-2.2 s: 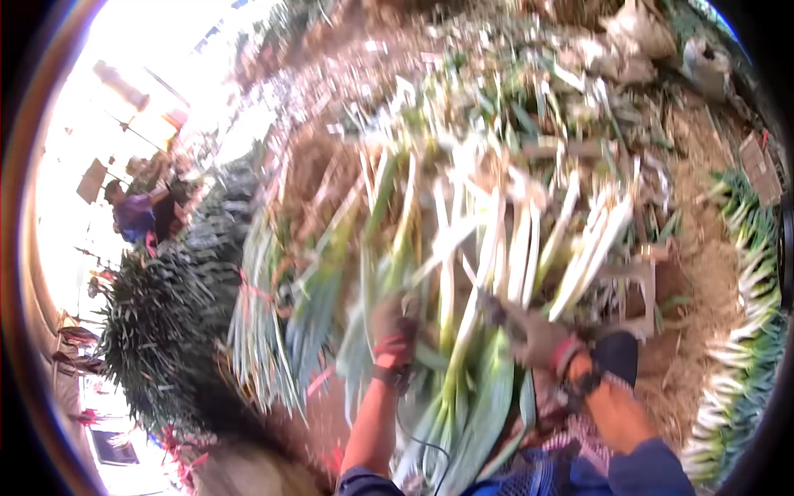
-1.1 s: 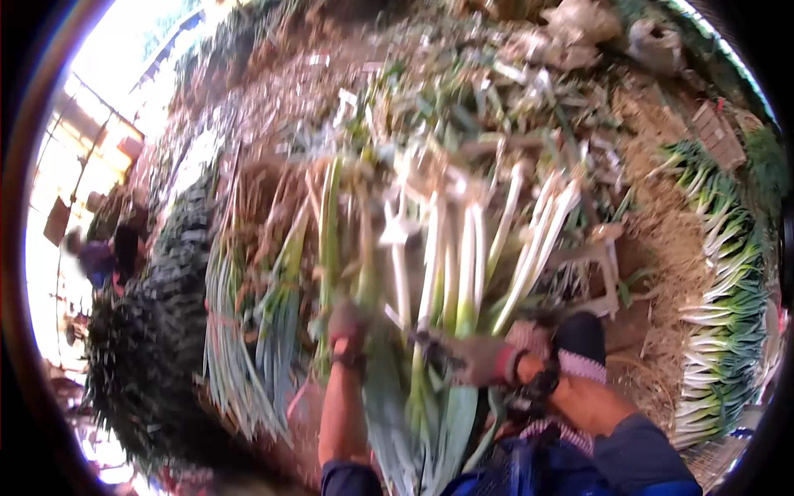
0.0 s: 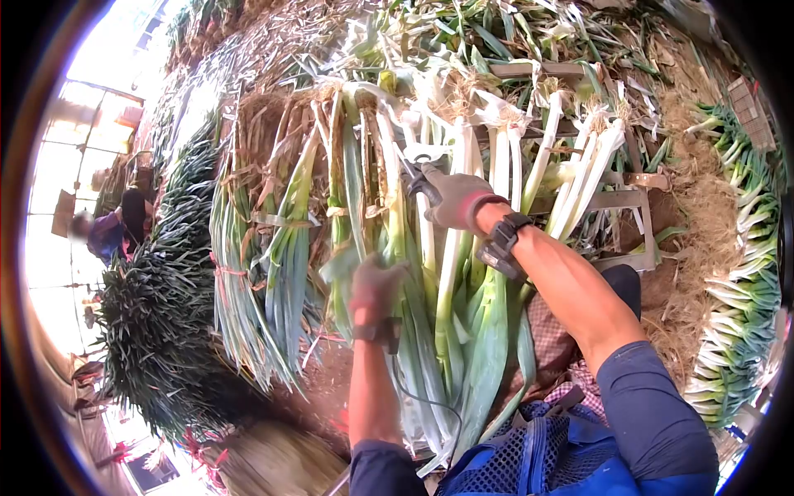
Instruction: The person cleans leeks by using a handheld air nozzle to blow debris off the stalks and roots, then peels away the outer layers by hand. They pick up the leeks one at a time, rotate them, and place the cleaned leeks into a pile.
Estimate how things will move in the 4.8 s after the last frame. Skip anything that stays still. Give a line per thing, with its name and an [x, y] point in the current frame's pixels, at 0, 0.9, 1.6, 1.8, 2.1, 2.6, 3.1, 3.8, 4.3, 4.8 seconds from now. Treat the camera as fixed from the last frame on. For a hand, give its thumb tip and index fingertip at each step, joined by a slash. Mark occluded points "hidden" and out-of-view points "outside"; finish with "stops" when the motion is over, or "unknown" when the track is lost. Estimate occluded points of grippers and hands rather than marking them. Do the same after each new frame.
black air nozzle gun: [421, 184] [433, 204] [458, 255] [488, 270] [519, 269] [485, 312] [475, 299] [440, 195] [467, 242] [511, 258]
thick leek with broad leaves: [397, 233] [405, 261] [404, 261] [392, 246] [420, 225] [433, 250] stops
long thick leek: hidden hidden hidden hidden hidden [411, 233] [410, 234] [409, 248] [408, 243] [347, 156]
left hand: [403, 261]/[390, 263] [408, 291]/[406, 280] [403, 292]/[403, 283] [394, 283]/[393, 269] [421, 238]/[417, 240] [415, 251]/[411, 248] [411, 252]/[407, 249] [405, 258]/[383, 248] [425, 262]/[413, 250] [372, 166]/[369, 147]
right hand: [433, 211]/[430, 165] [450, 239]/[446, 189] [480, 294]/[468, 233] [507, 317]/[496, 242] [528, 312]/[529, 239] [507, 353]/[490, 287] [494, 334]/[483, 271] [457, 229]/[453, 177] [479, 280]/[473, 219] [523, 309]/[519, 233]

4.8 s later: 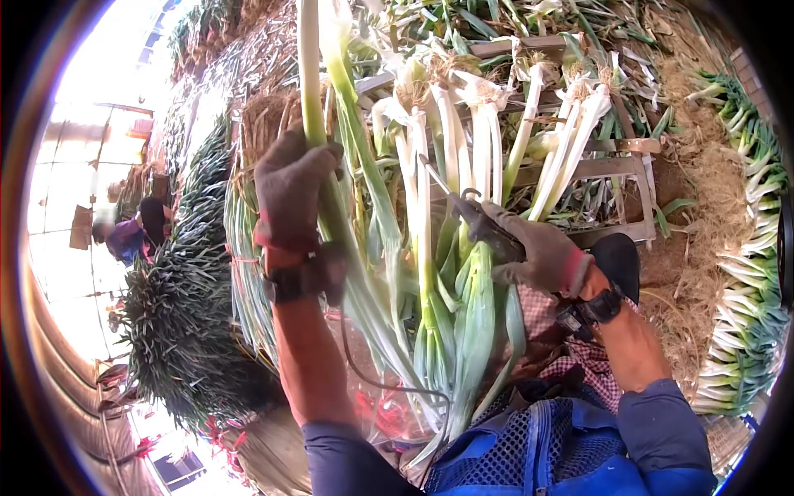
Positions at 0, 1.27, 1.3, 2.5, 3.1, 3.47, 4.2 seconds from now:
black air nozzle gun: [480, 223] [431, 265] [430, 259] [431, 269] [408, 218] [424, 248] [420, 231]
long thick leek: [316, 143] [432, 229] stops
short slender leek: hidden [378, 223] [378, 223] [382, 234] [385, 242] stops
left hand: [330, 148]/[329, 132] [412, 244]/[410, 242] [413, 247]/[412, 245] [389, 251]/[377, 252] [397, 270]/[383, 263] [401, 276]/[390, 271] [399, 278]/[389, 269]
right hand: [495, 273]/[487, 199] [454, 298]/[441, 240] [450, 296]/[440, 239] [452, 304]/[434, 247] [425, 246]/[419, 200] [440, 274]/[425, 226] [438, 261]/[422, 212]

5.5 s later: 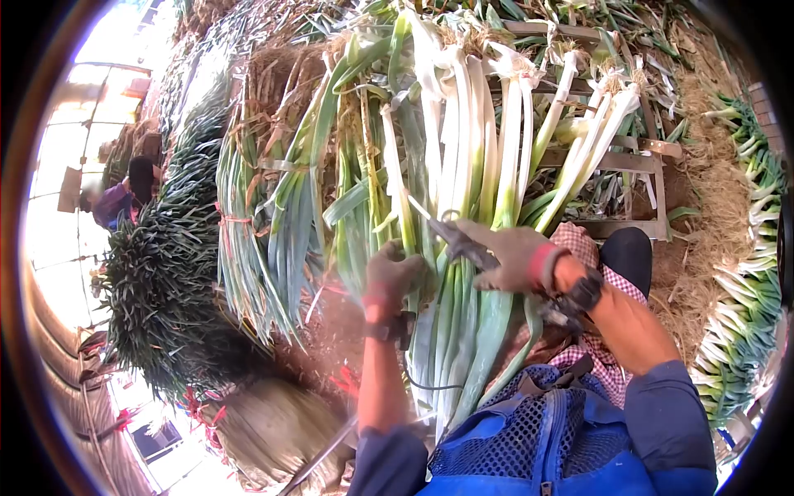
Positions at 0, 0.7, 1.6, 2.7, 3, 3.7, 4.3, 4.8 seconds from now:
black air nozzle gun: [460, 243] [434, 182] [457, 235] [425, 233] [412, 181] [423, 194] [489, 212] [469, 273]
short slender leek: [404, 223] [416, 239] [403, 241] [403, 241] [403, 241] hidden hidden hidden
thin leek: [375, 192] [375, 192] [373, 191] [382, 222] [386, 225] [395, 237] [398, 252] [398, 252]
left hand: [417, 254]/[411, 243] [425, 268]/[425, 272] [387, 208]/[368, 207] [390, 243]/[387, 242] [397, 250]/[393, 246] [403, 275]/[397, 263] [468, 309]/[464, 291] [354, 174]/[344, 175]
right hand: [478, 281]/[458, 216] [449, 214]/[445, 163] [475, 279]/[462, 209] [448, 265]/[433, 210] [428, 217]/[422, 161] [444, 228]/[433, 175] [504, 258]/[502, 190] [492, 314]/[472, 242]

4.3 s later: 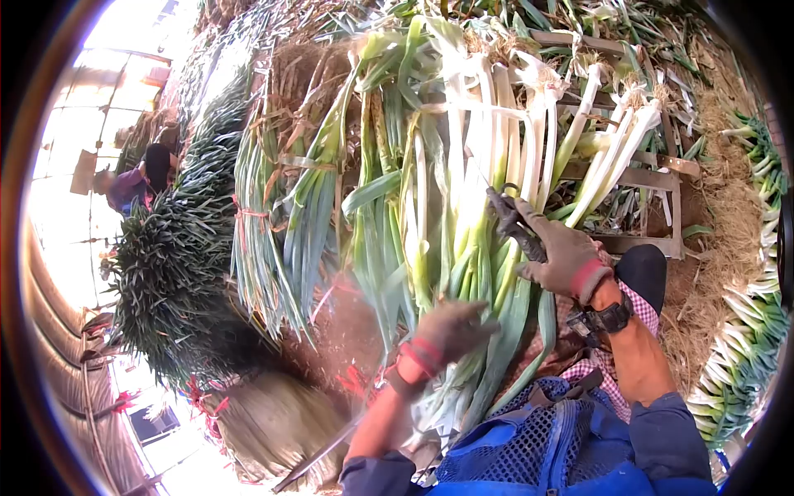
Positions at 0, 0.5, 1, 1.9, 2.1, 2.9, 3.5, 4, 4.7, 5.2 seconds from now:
black air nozzle gun: [511, 222] [488, 281] [477, 240] [443, 195] [439, 174] [430, 169] [504, 175] [457, 219] [421, 187] [403, 135]
slender pale leek: hidden [376, 159] [388, 176] [404, 194] [406, 200] [417, 230] [421, 204] [423, 236] stops
thick white-stemmed leek: hidden hidden hidden [388, 172] [388, 172] [388, 172] [388, 172] [390, 172] [394, 203] [396, 204]
left hand: [483, 318]/[481, 299] [376, 175]/[366, 176] [389, 178]/[387, 181] [410, 214]/[407, 214] [414, 223]/[412, 223] [425, 267]/[424, 265] [444, 223]/[440, 216] [405, 196]/[381, 190] [414, 233]/[395, 230] [413, 229]/[394, 228]
right hand: [523, 268]/[525, 201] [508, 323]/[493, 251] [490, 281]/[484, 215] [456, 229]/[453, 174] [451, 208]/[449, 157] [445, 200]/[442, 150] [516, 208]/[516, 140] [473, 260]/[466, 200] [439, 212]/[430, 168] [422, 154]/[412, 127]

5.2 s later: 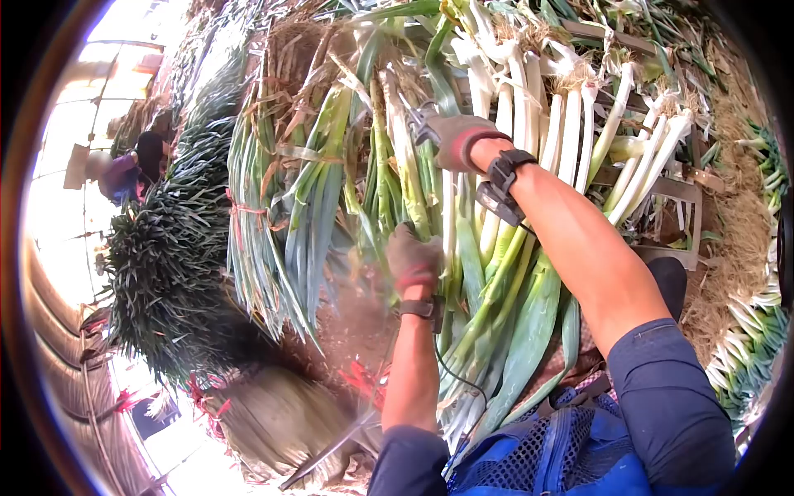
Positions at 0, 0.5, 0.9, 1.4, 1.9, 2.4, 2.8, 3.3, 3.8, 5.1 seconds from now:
black air nozzle gun: [424, 129] [491, 265] [529, 254] [513, 209] [461, 178] [452, 148] [441, 112] [435, 93] [501, 221] [457, 235]
thick white-stemmed leek: [418, 211] [399, 205] [397, 137] [491, 181] [478, 192] stops
medium leek: hidden hidden [439, 162] [439, 162] [426, 150] [425, 140] [437, 159] [439, 162] [459, 165] [438, 170]
medium leek: hidden hidden hidden [382, 159] [382, 159] [382, 159] [382, 159] [382, 159] [382, 159] [405, 174]
left hand: [432, 233]/[411, 231] [413, 236]/[396, 225] [407, 166]/[396, 155] [496, 222]/[490, 212] [416, 166]/[411, 161] [431, 158]/[419, 159] [452, 180]/[445, 185] [452, 181]/[447, 181] [467, 199]/[464, 192] [408, 200]/[393, 193]
right hand: [447, 152]/[434, 119] [522, 302]/[494, 241] [548, 302]/[535, 219] [535, 252]/[520, 185] [489, 210]/[470, 165] [478, 173]/[462, 138] [466, 132]/[449, 98] [463, 110]/[445, 84] [526, 265]/[508, 193] [470, 266]/[458, 207]

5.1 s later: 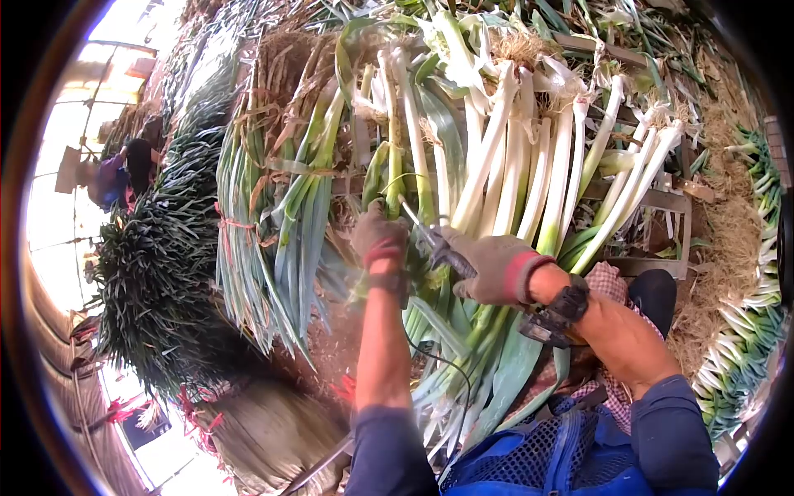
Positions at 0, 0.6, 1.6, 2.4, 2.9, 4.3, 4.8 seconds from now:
black air nozzle gun: [448, 253] [409, 116] [461, 264] [438, 227] [435, 215] [411, 162] [437, 210]
medium leek: [395, 188] [395, 185] [376, 183] [384, 181] [386, 188] [390, 217] [387, 215]
left hand: [397, 216]/[383, 208] [403, 216]/[387, 198] [384, 213]/[373, 204] [390, 222]/[377, 212] [391, 222]/[381, 216] [394, 247]/[385, 239] [398, 245]/[380, 238]
right hand: [461, 284]/[449, 224] [428, 138]/[418, 98] [490, 303]/[464, 241] [462, 266]/[451, 204] [462, 259]/[450, 203] [441, 189]/[428, 143] [455, 256]/[453, 190]

